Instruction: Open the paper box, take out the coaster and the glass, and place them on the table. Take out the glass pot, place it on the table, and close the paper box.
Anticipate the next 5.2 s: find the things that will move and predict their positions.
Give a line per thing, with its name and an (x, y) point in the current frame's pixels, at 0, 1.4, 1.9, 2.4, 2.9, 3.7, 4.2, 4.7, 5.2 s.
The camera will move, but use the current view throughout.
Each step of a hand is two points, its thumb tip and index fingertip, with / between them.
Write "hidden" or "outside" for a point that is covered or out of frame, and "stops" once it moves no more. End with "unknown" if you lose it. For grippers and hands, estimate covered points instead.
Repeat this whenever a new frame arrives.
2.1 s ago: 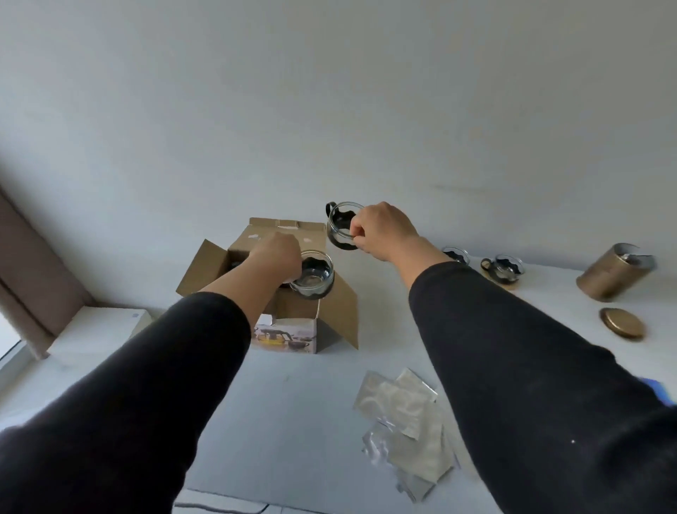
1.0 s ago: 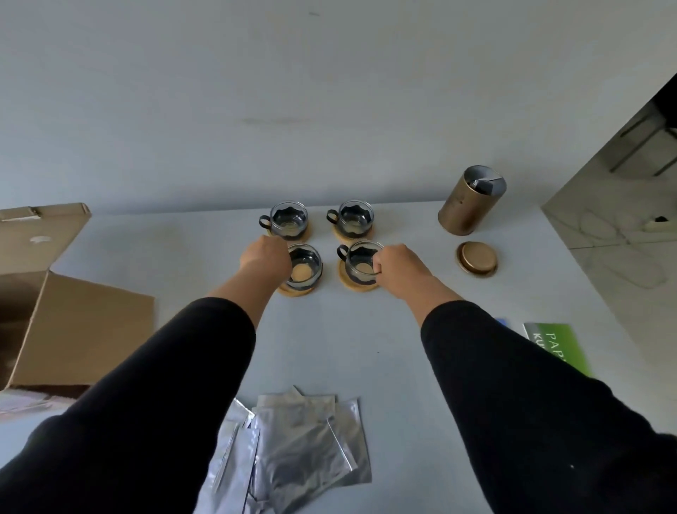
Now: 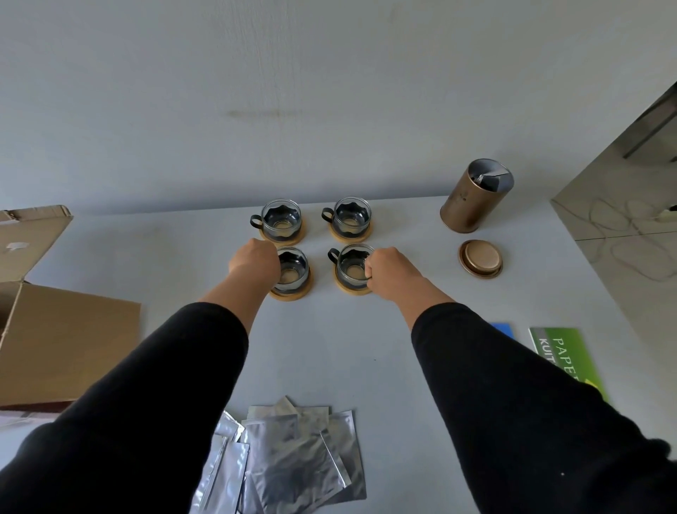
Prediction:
glass teapot with black lid: outside outside outside outside outside outside outside (149, 243) (196, 249)
left hand: (260, 266)/(262, 268) outside outside outside outside outside outside (65, 134)/(110, 200) (139, 161)/(176, 201)
right hand: (377, 274)/(371, 271) (30, 311)/(51, 303) outside outside outside outside outside (120, 264)/(161, 195) (171, 263)/(201, 208)

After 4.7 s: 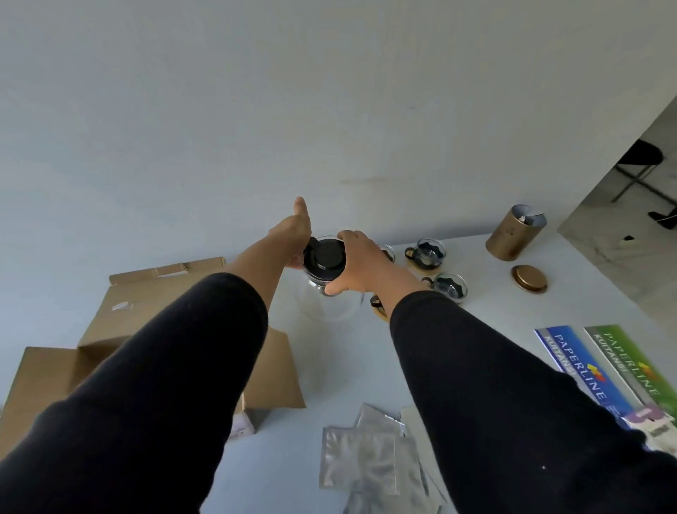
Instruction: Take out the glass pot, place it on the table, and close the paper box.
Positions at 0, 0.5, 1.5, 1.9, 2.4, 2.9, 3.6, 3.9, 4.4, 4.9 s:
glass teapot with black lid: (327, 276) (330, 283) (333, 289) (330, 288) (338, 285) stops
cardboard box with red lid: (137, 355) (137, 355) (137, 355) (137, 355) (178, 381) (175, 383) (167, 397) (173, 390) (191, 375) (187, 369)
left hand: (300, 200)/(318, 243) (310, 217)/(321, 246) (315, 230)/(321, 253) (276, 227)/(272, 252) (57, 374)/(44, 349) (14, 435)/(10, 409) (96, 427)/(64, 373) (97, 433)/(99, 397) (75, 329)/(76, 340) (3, 290)/(68, 292)
right hand: (325, 289)/(337, 239) (331, 292)/(340, 250) (336, 300)/(346, 243) (311, 273)/(322, 241) (232, 365)/(250, 347) (244, 392)/(273, 377) (206, 396)/(226, 370) (183, 414)/(201, 394) (205, 300)/(224, 298) (221, 256)/(228, 280)

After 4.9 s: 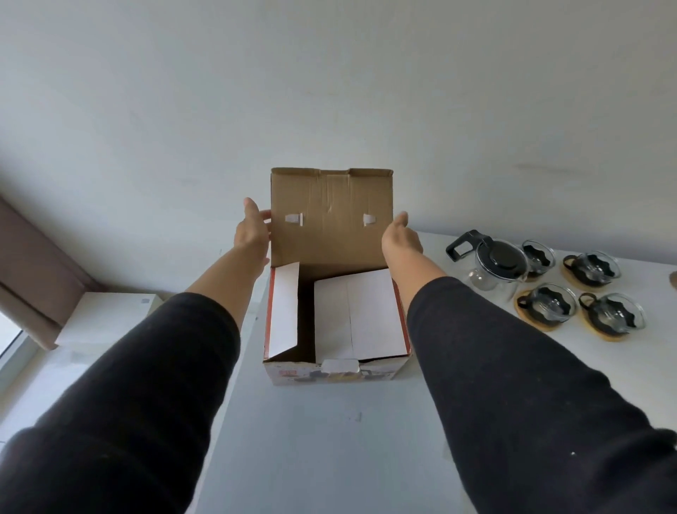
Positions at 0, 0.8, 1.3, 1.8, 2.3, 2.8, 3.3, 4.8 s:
cardboard box with red lid: (334, 307) (337, 334) (336, 336) (341, 333) (340, 329) (342, 324) stops
left hand: (247, 199)/(276, 214) (304, 354)/(292, 317) (302, 356)/(292, 321) (294, 349)/(294, 322) (286, 340)/(290, 327) (291, 342)/(294, 329) (287, 341)/(291, 331) (318, 355)/(311, 331)
right hand: (408, 214)/(396, 239) (412, 366)/(418, 357) (373, 361)/(378, 357) (369, 376)/(363, 358) (371, 375)/(358, 357) (368, 371)/(360, 355) (374, 361)/(367, 349) (364, 340)/(356, 336)

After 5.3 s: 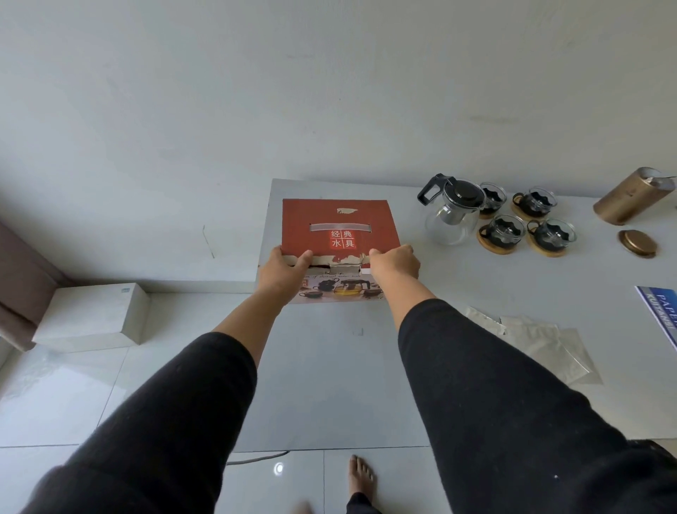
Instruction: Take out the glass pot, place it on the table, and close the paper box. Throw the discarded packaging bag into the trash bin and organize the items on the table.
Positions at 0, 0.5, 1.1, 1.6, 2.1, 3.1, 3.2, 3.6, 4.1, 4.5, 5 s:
cardboard box with red lid: (337, 250) (339, 189) (329, 185) stops
bunch of silver foil bags: (540, 344) hidden hidden hidden hidden (530, 362) (525, 362) (523, 359) (528, 360) (519, 358) (525, 352)
left hand: (310, 248)/(290, 250) (311, 181)/(289, 180) (303, 178)/(286, 179) (300, 171)/(271, 170) (327, 177)/(301, 177) (500, 349)/(437, 327) (501, 354)/(437, 327) (513, 364)/(461, 337) (516, 367)/(472, 337) (514, 369)/(473, 342) (513, 362)/(489, 335)
right hand: (376, 251)/(396, 252) (378, 187)/(390, 193) (365, 179)/(375, 186) (365, 177)/(380, 187) (422, 189)/(444, 197) (554, 346)/(586, 347) (551, 355)/(583, 351) (532, 355)/(556, 340) (519, 334)/(529, 348) (510, 343)/(516, 346) (512, 342)/(515, 344)

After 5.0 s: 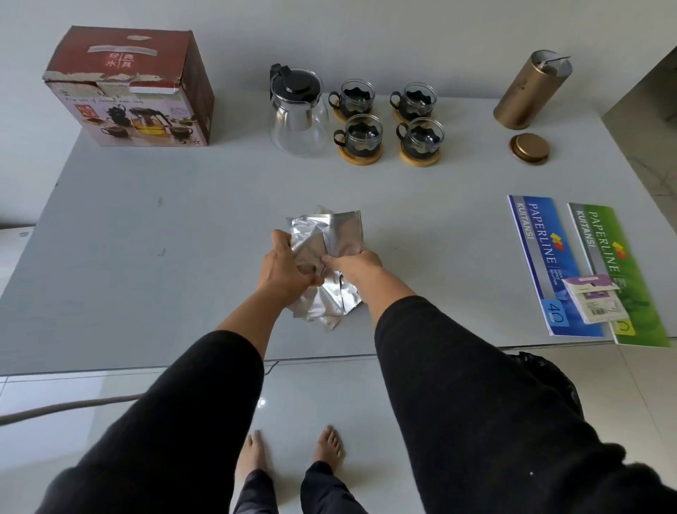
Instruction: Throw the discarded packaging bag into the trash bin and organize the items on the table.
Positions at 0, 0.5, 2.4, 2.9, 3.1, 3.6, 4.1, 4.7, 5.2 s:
bunch of silver foil bags: (326, 265) (364, 238) hidden (564, 426) (564, 426) (564, 426) hidden hidden hidden
blue Paperline receipt book: (550, 265) (550, 265) (550, 265) (550, 265) (550, 265) (550, 265) (528, 257) stops
green Paperline receipt book: (617, 272) (617, 272) (617, 272) (617, 272) (617, 272) (617, 272) (571, 268) (553, 266) (561, 258)
small purple and white packet: (596, 299) (596, 299) (596, 299) (596, 299) (596, 299) (596, 299) (600, 300) (608, 293) (622, 280)
left hand: (322, 278)/(292, 248) (358, 252)/(328, 212) (552, 396)/(550, 389) unknown
right hand: (320, 256)/(338, 260) (361, 226)/(374, 231) (557, 400)/(572, 411) outside unknown

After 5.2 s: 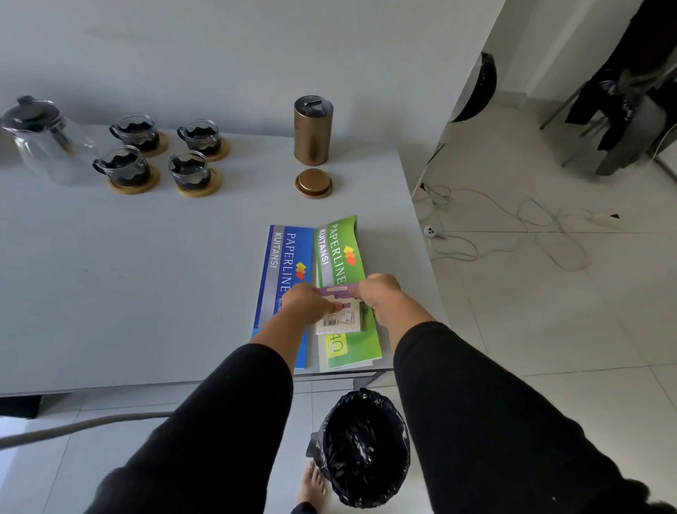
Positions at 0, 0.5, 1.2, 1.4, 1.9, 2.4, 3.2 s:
blue Paperline receipt book: (286, 288) (270, 311) (284, 360) (288, 375) (287, 376) (317, 321) (371, 249)
green Paperline receipt book: (344, 288) (300, 279) (297, 298) (299, 298) (298, 299) (329, 240) (368, 192)
small purple and white packet: (340, 309) (286, 295) (284, 317) (281, 314) (276, 312) (305, 254) (364, 187)
left hand: (341, 302)/(317, 297) (290, 290)/(275, 289) (279, 307)/(265, 289) (275, 304)/(269, 286) (276, 303)/(265, 301) (305, 247)/(287, 235) (364, 178)/(353, 185)
right hand: (350, 291)/(354, 290) (301, 281)/(308, 283) (292, 301)/(295, 303) (284, 301)/(297, 301) (287, 302)/(295, 305) (314, 243)/(323, 248) (370, 177)/(377, 179)

